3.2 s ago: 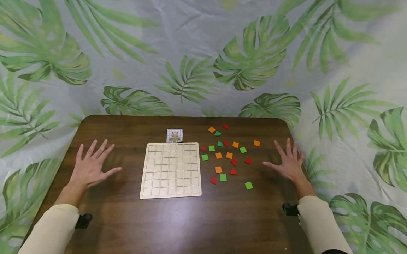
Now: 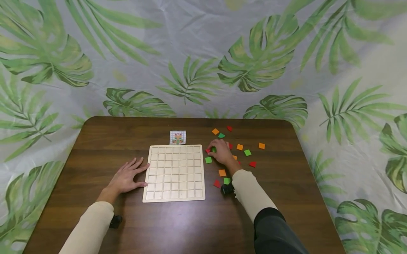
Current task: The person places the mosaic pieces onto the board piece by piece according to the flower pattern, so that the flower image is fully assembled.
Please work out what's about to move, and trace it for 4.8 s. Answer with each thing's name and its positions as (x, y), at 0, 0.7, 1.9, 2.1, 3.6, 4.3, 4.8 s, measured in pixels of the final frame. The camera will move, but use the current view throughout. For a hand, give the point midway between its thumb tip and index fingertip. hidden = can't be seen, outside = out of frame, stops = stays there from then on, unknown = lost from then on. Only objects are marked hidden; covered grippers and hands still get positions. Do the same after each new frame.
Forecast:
red triangle tile: (208, 151) (207, 151) (180, 153) (178, 153) stops
right hand: (210, 152) (209, 151) (185, 152) (182, 153) (178, 155) stops

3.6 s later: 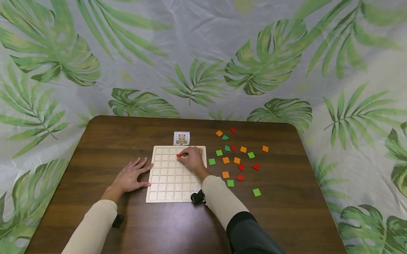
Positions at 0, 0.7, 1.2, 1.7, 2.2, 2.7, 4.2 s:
right hand: (181, 156) (182, 156) (182, 155) (182, 155) (192, 149) (222, 144) (234, 147)

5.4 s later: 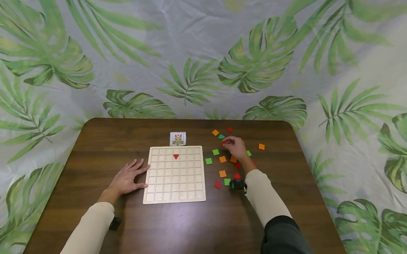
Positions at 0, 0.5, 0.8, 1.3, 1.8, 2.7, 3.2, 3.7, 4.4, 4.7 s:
red quarter-circle tile: (224, 145) (211, 149) (205, 151) (194, 152) (186, 154) (183, 156) stops
right hand: (225, 143) (215, 147) (208, 150) (197, 150) (190, 151) (186, 153) stops

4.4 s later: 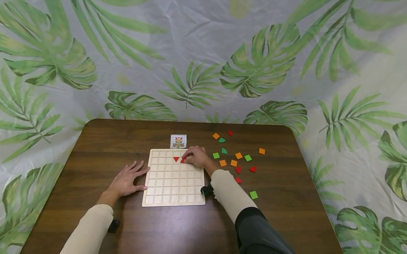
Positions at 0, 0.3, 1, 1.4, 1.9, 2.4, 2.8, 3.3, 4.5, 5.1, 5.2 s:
red quarter-circle tile: (238, 169) (238, 169) (238, 169) (238, 169) (240, 169) (241, 169) (241, 169) (237, 165) (202, 154) (186, 154) (183, 154)
right hand: (186, 159) (188, 158) (233, 162) (240, 168) (241, 170) (241, 170) (241, 170) (237, 165) (204, 153) (189, 153) (187, 153)

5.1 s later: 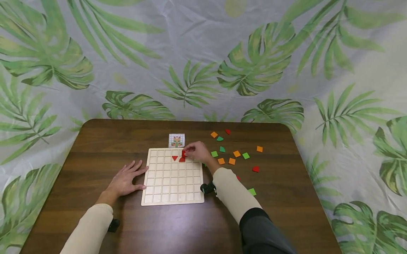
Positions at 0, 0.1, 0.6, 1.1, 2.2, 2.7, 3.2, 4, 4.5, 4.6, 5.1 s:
red quarter-circle tile: (184, 153) (182, 153) (172, 156) (167, 157) stops
right hand: (187, 152) (185, 152) (175, 154) (171, 155) (169, 159) (169, 159) (168, 159) (182, 154) (211, 156) (216, 156) (224, 162)

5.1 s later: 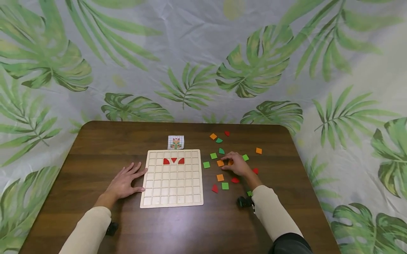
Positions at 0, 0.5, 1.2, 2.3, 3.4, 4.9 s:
orange square tile: (220, 163) (220, 163) (222, 162) (199, 163) (176, 165) (174, 168)
right hand: (223, 163) (223, 163) (225, 162) (203, 161) (181, 163) (182, 165)

